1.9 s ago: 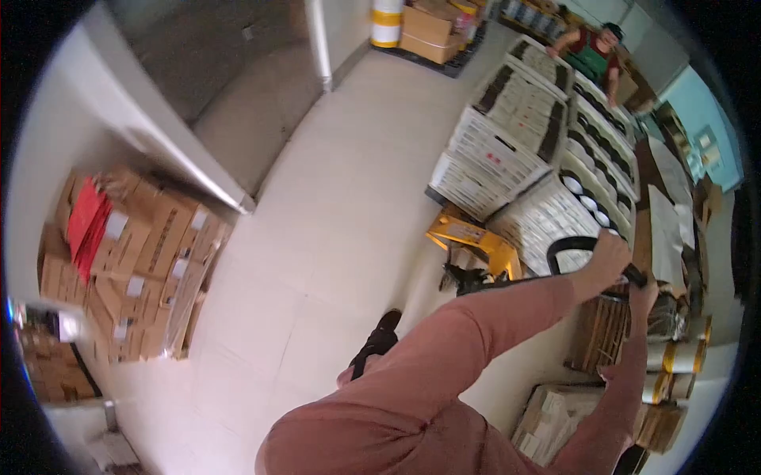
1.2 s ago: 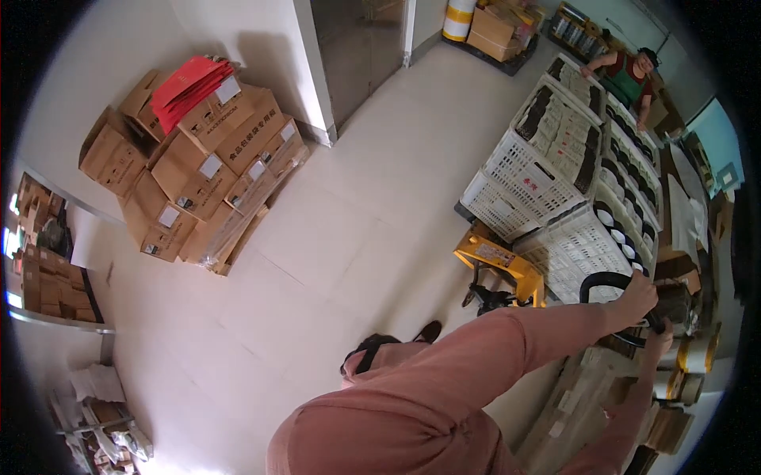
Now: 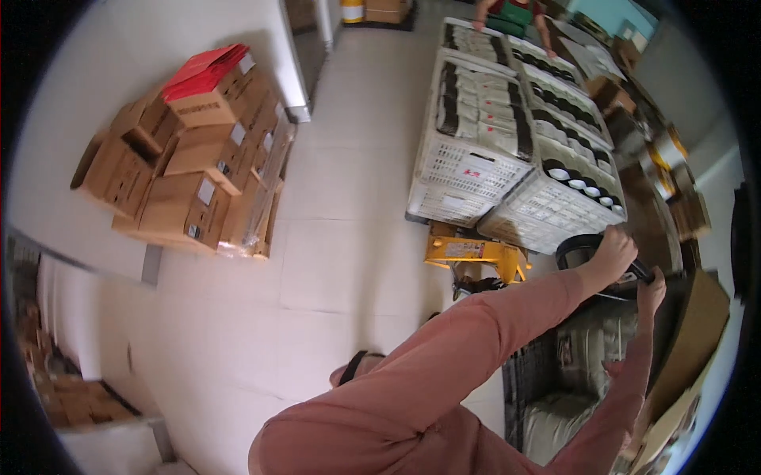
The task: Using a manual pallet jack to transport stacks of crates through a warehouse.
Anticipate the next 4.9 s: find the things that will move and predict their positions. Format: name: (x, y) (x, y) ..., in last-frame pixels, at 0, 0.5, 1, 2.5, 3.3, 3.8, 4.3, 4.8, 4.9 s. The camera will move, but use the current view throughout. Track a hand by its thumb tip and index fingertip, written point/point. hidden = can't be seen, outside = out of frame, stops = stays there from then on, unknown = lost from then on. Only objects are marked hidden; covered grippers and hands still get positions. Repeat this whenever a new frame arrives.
yellow manual pallet jack: (478, 261) (495, 283) (581, 310) (643, 284) (570, 214) (541, 263) (524, 322) (526, 428) (520, 441)
stack of white filled crates on a pallet: (511, 148) (546, 198) (601, 203) (655, 241) (585, 164) (562, 205) (556, 254) (572, 399) (565, 418)
left hand: (623, 255)/(620, 256) (619, 286)/(617, 286) (638, 276)/(640, 270) (648, 253)/(650, 248) (615, 210)/(615, 209) (560, 286)/(562, 282) (484, 355)/(484, 355) (480, 453)/(480, 451) (474, 464)/(474, 462)
right hand: (646, 280)/(652, 269) (634, 312)/(641, 306) (651, 311)/(658, 309) (659, 257)/(662, 255) (631, 232)/(633, 228) (579, 306)/(584, 303) (503, 381)/(506, 381) (501, 457)/(503, 457) (497, 467)/(499, 467)

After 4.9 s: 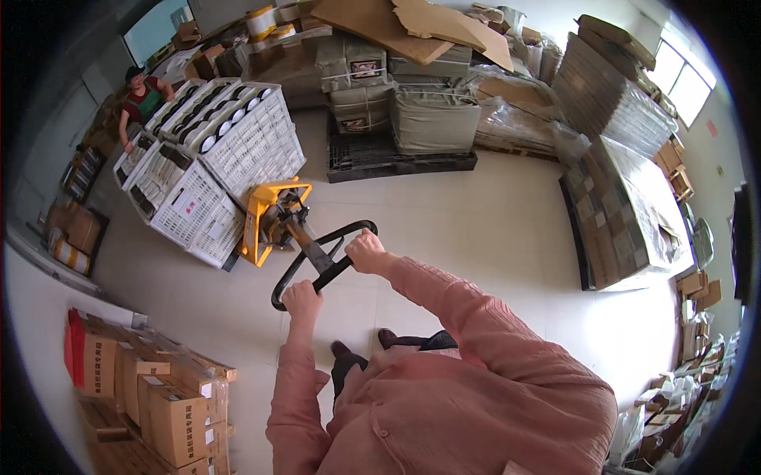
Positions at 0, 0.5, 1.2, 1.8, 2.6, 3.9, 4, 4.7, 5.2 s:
yellow manual pallet jack: (279, 220) (288, 299) (267, 300) (219, 282) (204, 305) (177, 447) (176, 445) (278, 410) (347, 343)
stack of white filled crates on a pallet: (212, 163) (198, 231) (183, 227) (159, 210) (141, 219) (96, 379) (97, 376) (178, 334) (257, 243)
left hand: (317, 292)/(309, 291) (395, 365)/(386, 368) (448, 372)/(440, 354) (302, 417)/(308, 402) (245, 429)/(243, 422) outside outside outside (386, 443)/(372, 445)
right hand: (356, 259)/(359, 256) (433, 326)/(430, 322) (475, 312)/(479, 309) (377, 383)/(371, 378) (299, 424)/(299, 422) outside outside outside (454, 424)/(458, 418)

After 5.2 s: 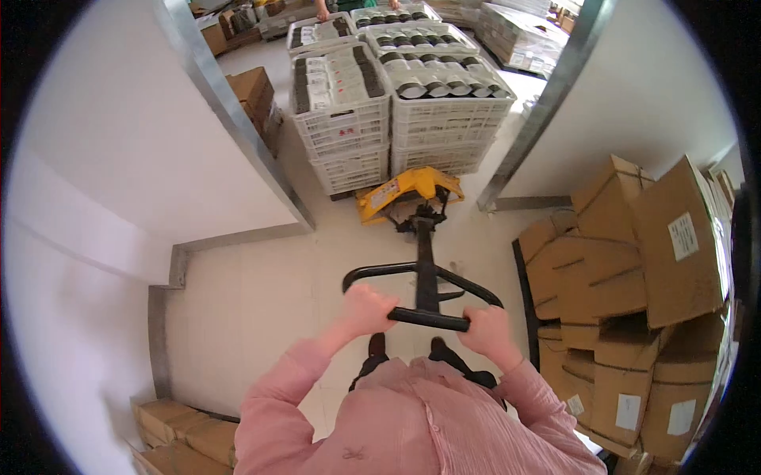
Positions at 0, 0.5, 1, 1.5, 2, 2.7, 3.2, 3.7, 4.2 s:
yellow manual pallet jack: (416, 204) (578, 201) (577, 270) (623, 273) (617, 261) (607, 253) (626, 283) (622, 428) (639, 468)
stack of white filled crates on a pallet: (395, 104) (569, 112) (582, 145) (636, 174) (627, 156) (614, 148) (644, 184) (668, 393) hidden
left hand: (396, 316)/(385, 310) (570, 313)/(569, 305) (594, 372)/(585, 371) (626, 357)/(619, 356) (623, 352)/(619, 351) (611, 348)/(608, 347) (632, 359)/(629, 359) (630, 434)/(629, 435) (637, 472)/(636, 471)
right hand: (461, 327)/(467, 323) (605, 297)/(611, 294) (616, 345)/(618, 341) (641, 334)/(643, 331) (642, 327)/(643, 323) (631, 327)/(632, 323) (648, 331)/(649, 328) (643, 421)/(645, 413) (646, 456)/(651, 449)

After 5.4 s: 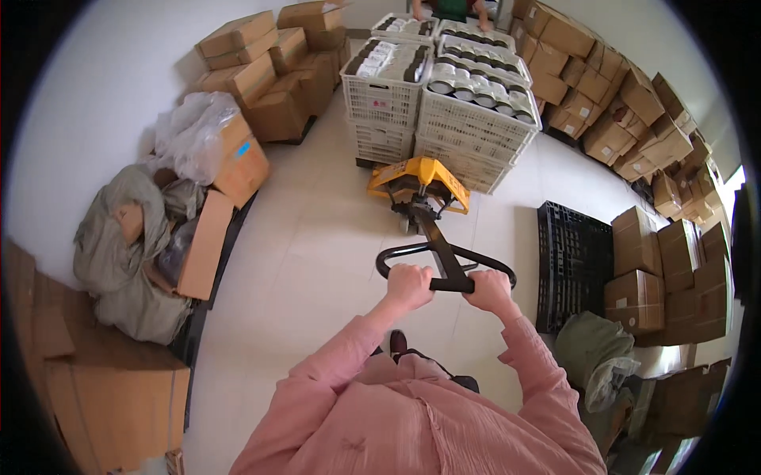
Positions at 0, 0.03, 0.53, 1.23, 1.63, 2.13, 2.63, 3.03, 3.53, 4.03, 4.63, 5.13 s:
yellow manual pallet jack: (419, 196) (418, 214) (399, 455) outside outside hidden hidden hidden hidden hidden hidden hidden
stack of white filled crates on a pallet: (438, 101) (439, 113) (438, 438) outside hidden hidden hidden hidden hidden hidden hidden hidden
left hand: (429, 280)/(424, 278) (431, 296)/(426, 293) outside outside outside unknown
right hand: (465, 288)/(471, 284) (468, 304)/(474, 299) outside outside outside unknown

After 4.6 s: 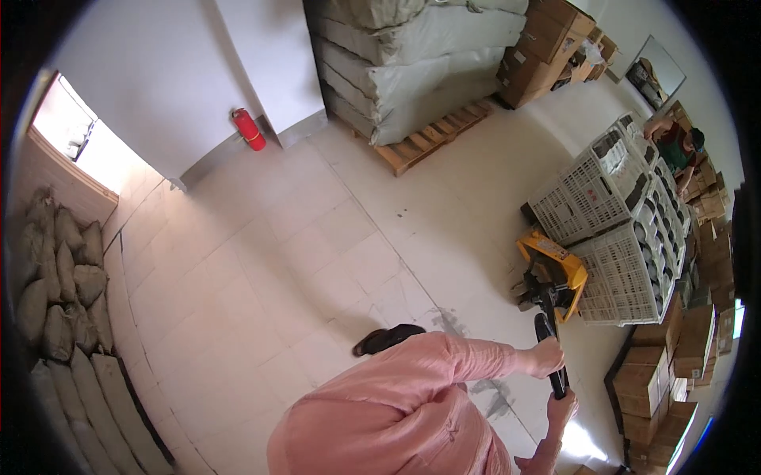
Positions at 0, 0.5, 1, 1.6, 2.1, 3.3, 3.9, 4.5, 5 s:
yellow manual pallet jack: (549, 278) (333, 308) (208, 349) (117, 308) (114, 303) (146, 290) (138, 284) (120, 294) (109, 287)
stack of white filled crates on a pallet: (618, 221) (399, 247) (199, 321) (99, 283) (97, 273) (157, 253) (148, 252) (123, 262) (104, 249)
left hand: (549, 367)/(546, 365) (304, 403)/(305, 400) (181, 421)/(182, 420) (93, 363)/(93, 362) (85, 362)/(85, 361) (82, 327)/(83, 332) (81, 303)/(81, 311) (82, 296)/(81, 301) (83, 291)/(83, 292)
right hand: (556, 394)/(563, 389) (323, 437)/(339, 439) (214, 460)/(223, 466) (99, 389)/(101, 392) (90, 387)/(90, 389) (85, 357)/(84, 358) (81, 335)/(80, 335) (80, 326)/(78, 327) (82, 320)/(79, 320)

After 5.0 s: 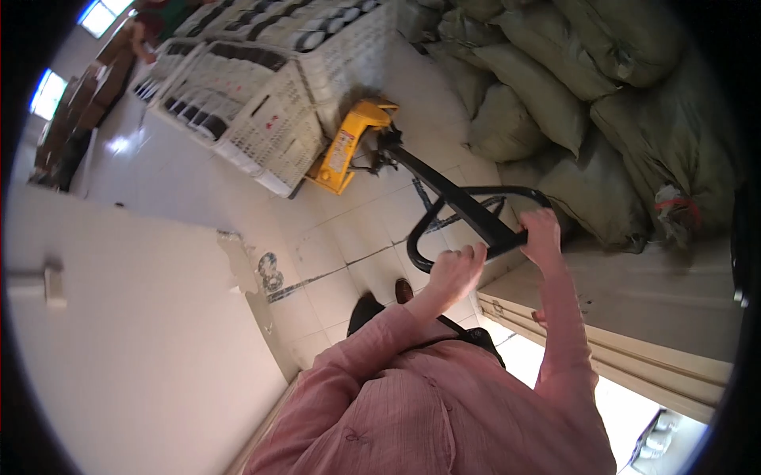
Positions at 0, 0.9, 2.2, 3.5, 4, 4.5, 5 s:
yellow manual pallet jack: (363, 145) (410, 146) (532, 111) (534, 65) (518, 38) (507, 26) (465, 9)
stack of white filled crates on a pallet: (268, 83) (322, 67) (487, 21) outside outside outside outside
left hand: (478, 261)/(474, 251) (480, 275)/(474, 268) (553, 235)/(550, 236) (593, 160)/(595, 167) (596, 129)/(599, 132) (588, 103)/(594, 109) (574, 67)/(577, 66)
right hand: (523, 238)/(526, 229) (537, 250)/(538, 241) (583, 205)/(582, 199) (600, 132)/(595, 127) (597, 98)/(588, 94) (588, 77)/(578, 74) (575, 44)/(563, 47)

